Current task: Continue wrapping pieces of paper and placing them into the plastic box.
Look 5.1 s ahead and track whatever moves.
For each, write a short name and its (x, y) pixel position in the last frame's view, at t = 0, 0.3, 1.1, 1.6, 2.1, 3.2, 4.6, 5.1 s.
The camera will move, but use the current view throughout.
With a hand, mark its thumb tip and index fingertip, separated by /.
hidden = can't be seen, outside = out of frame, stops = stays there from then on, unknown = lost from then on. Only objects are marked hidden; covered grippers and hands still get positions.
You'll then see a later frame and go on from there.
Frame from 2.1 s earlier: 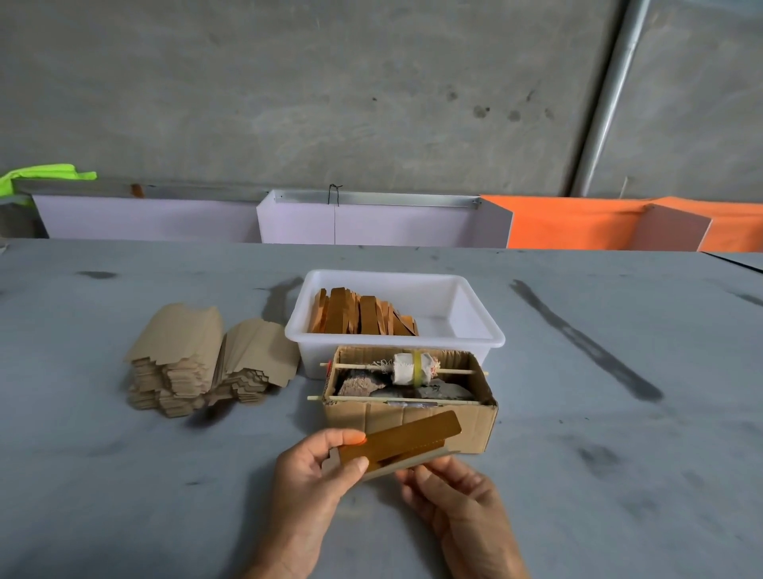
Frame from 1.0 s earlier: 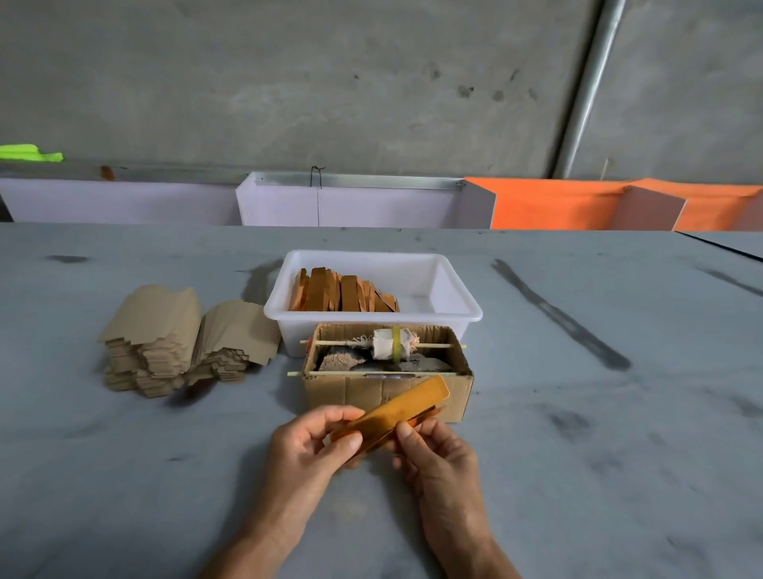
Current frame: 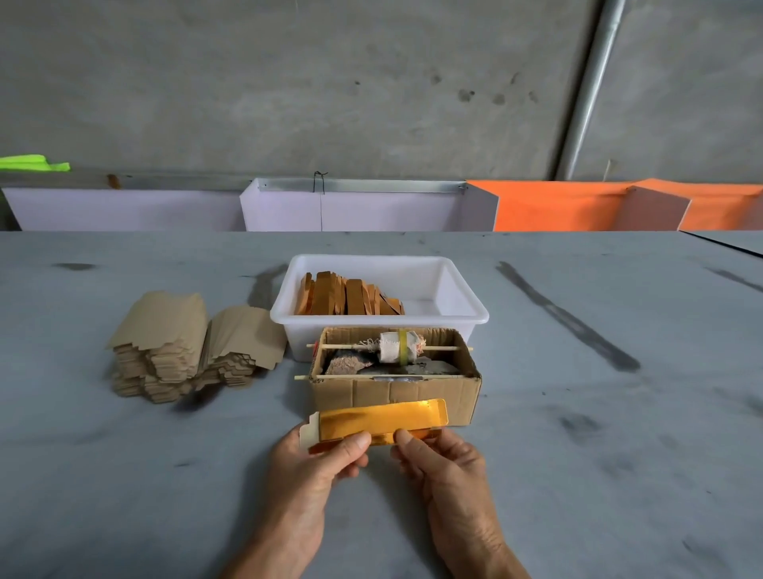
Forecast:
gold foil paper sleeve: (377, 423) (372, 416) (376, 391) (361, 394) (368, 404) (374, 409) (376, 403) (375, 402)
left hand: (369, 441)/(356, 427) (365, 436)/(357, 426) (379, 408)/(374, 400) (362, 404)/(359, 398) (370, 413)/(367, 415) (373, 419)/(372, 420) (373, 409)/(374, 407) (375, 409)/(374, 410)
right hand: (395, 440)/(394, 439) (394, 441)/(399, 439) (409, 415)/(406, 418) (442, 346)/(431, 348) (407, 356)/(412, 355) (402, 363)/(413, 350) (409, 369)/(417, 345) (405, 383)/(423, 366)

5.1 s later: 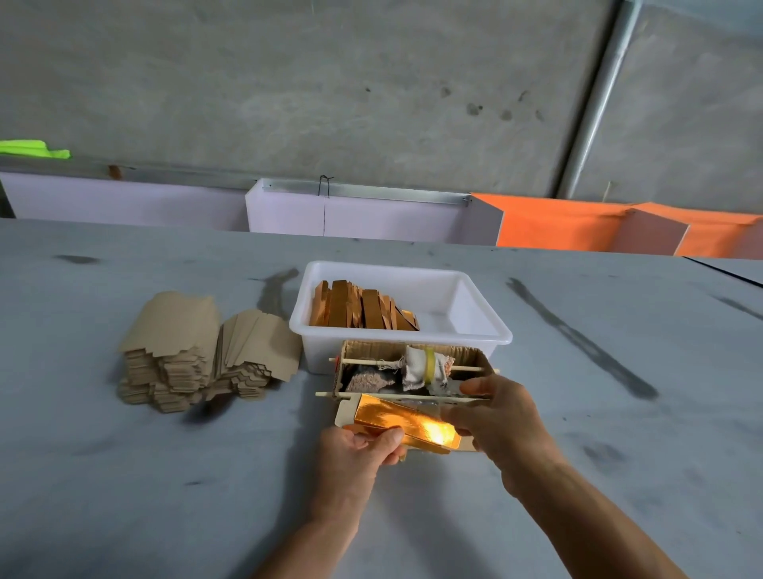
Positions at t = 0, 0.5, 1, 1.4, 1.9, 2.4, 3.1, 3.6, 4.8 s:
gold foil paper sleeve: (402, 424) (402, 425) (392, 424) (390, 424) (403, 429) (405, 438) (411, 450) (408, 454) (411, 472)
left hand: (401, 431)/(401, 433) (401, 430)/(398, 432) (400, 434)/(395, 433) (398, 436)/(393, 433) (403, 438)/(408, 443) (406, 447)/(409, 444) (419, 460)/(421, 463) (417, 464)/(422, 471) (435, 483)/(423, 473)
right hand: (435, 405)/(454, 388) (439, 410)/(452, 400) (439, 420)/(440, 417) (446, 426)/(442, 420) (418, 464)/(423, 453) (427, 467)/(432, 435) (433, 488)/(428, 475) (428, 488)/(424, 469) (430, 506)/(424, 483)

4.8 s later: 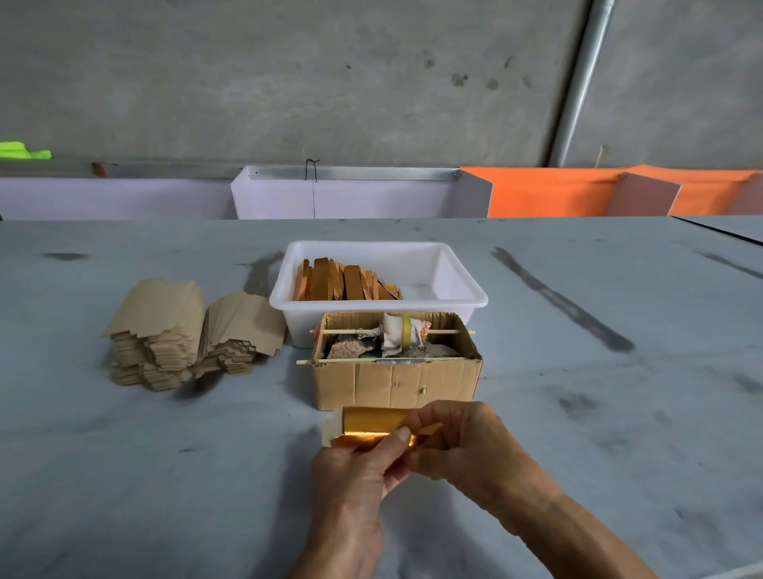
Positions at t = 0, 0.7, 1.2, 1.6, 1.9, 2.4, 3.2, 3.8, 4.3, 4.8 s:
gold foil paper sleeve: (384, 425) (375, 386) (392, 390) (394, 393) (403, 398) (411, 416) (426, 409) (396, 339) (355, 257) (346, 276)
left hand: (407, 434)/(396, 426) (381, 388)/(360, 379) (399, 395)/(384, 389) (400, 397)/(378, 386) (406, 405)/(382, 391) (421, 428)/(408, 420) (398, 424)/(393, 424) (369, 366)/(371, 365) (335, 278)/(334, 267) (318, 290)/(324, 278)
right hand: (401, 453)/(395, 433) (395, 449)/(408, 445) (399, 425)/(392, 435) (398, 419)/(392, 416) (407, 426)/(402, 431) (418, 445)/(424, 450) (422, 411)/(431, 426) (398, 342)/(397, 346) (367, 275)/(363, 271) (351, 271)/(352, 281)

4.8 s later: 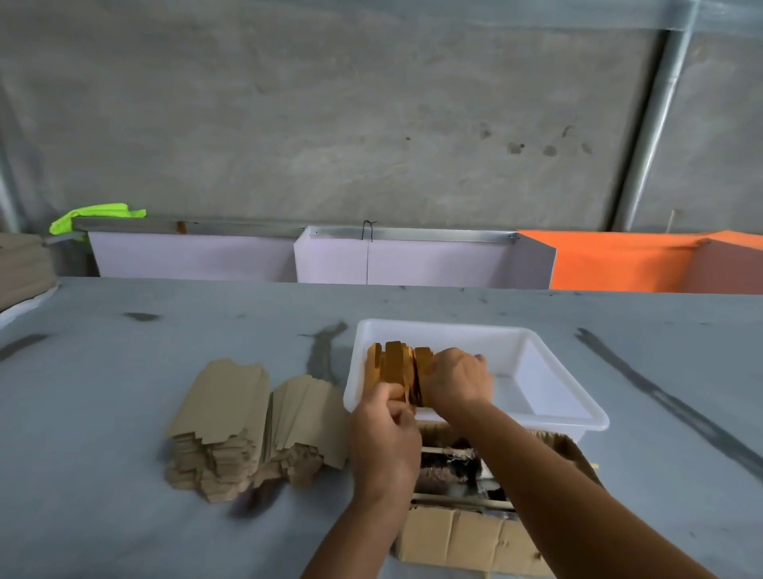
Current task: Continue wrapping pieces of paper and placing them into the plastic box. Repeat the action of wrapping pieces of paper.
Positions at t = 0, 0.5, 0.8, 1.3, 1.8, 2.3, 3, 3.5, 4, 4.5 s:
gold foil paper sleeve: hidden hidden (312, 409) (311, 411) (390, 473) (499, 538) outside outside outside outside
left hand: (401, 397)/(407, 381) (290, 475)/(290, 454) (275, 483)/(278, 455) (280, 485)/(283, 460) (328, 437)/(307, 430) (415, 492)/(421, 490) outside outside outside outside
right hand: (434, 368)/(433, 379) (306, 431)/(307, 423) (295, 451)/(296, 447) (296, 435)/(298, 427) (430, 437)/(425, 453) (539, 499)/(546, 513) outside outside outside outside

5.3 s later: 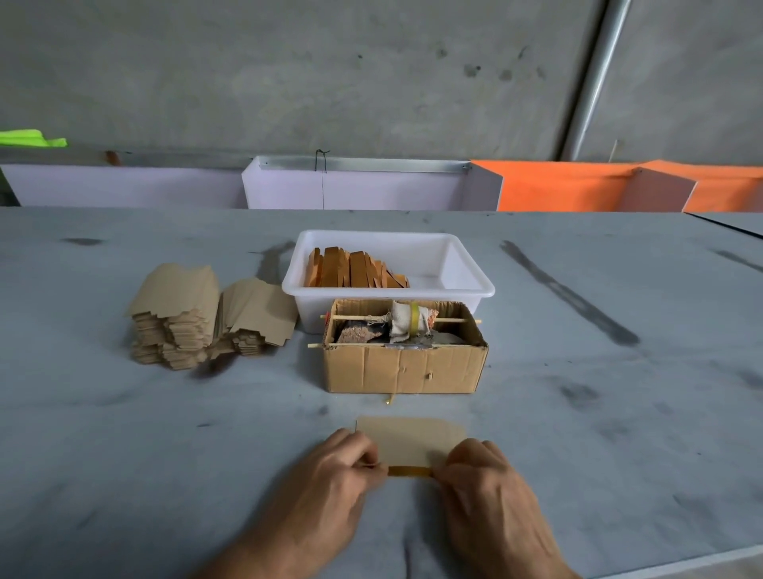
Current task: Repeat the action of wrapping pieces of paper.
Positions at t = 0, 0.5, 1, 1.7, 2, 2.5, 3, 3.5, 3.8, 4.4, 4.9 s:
gold foil paper sleeve: (409, 445) (406, 445) (393, 443) (391, 441) (387, 438) (393, 447) (387, 437) (395, 449) (397, 445) (393, 435) (384, 425)
left hand: (359, 491)/(384, 486) (396, 433)/(379, 398) (378, 415)/(378, 415) (380, 407)/(384, 412) (378, 404)/(381, 402) (394, 404)/(393, 400) (385, 399)/(401, 386) (378, 411)/(382, 397) (369, 409)/(368, 399) (384, 404)/(389, 400) (362, 413)/(370, 403)
right hand: (442, 500)/(438, 504) (426, 471)/(440, 473) (425, 413)/(418, 412) (414, 395)/(420, 407) (410, 408)/(413, 405) (413, 401)/(404, 409) (390, 397)/(392, 407) (423, 413)/(417, 423) (416, 404)/(421, 415) (418, 400)/(416, 408) (444, 432)/(427, 415)

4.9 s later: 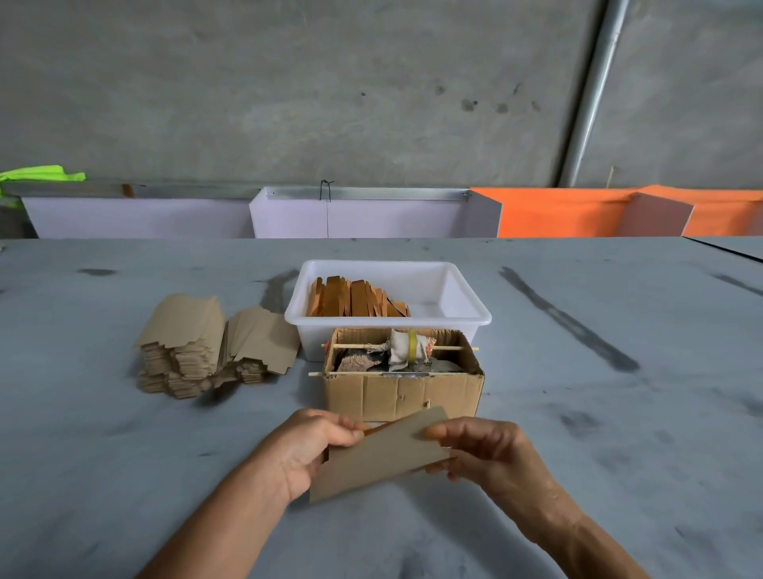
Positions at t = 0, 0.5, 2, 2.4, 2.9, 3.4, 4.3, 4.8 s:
gold foil paper sleeve: (381, 455) (410, 393) (404, 395) (403, 396) (409, 397) (419, 405) (419, 434) (411, 427)
left hand: (361, 443)/(367, 433) (364, 412)/(366, 394) (378, 409)/(373, 414) (383, 412)/(381, 391) (383, 402)/(366, 375) (398, 424)/(386, 420) (417, 428)/(409, 429) (409, 441)/(409, 424)
right hand: (440, 462)/(422, 445) (446, 415)/(439, 428) (434, 414)/(442, 416) (432, 415)/(451, 395) (423, 406)/(459, 383) (421, 406)/(410, 405) (421, 433)/(410, 421) (417, 443)/(409, 430)

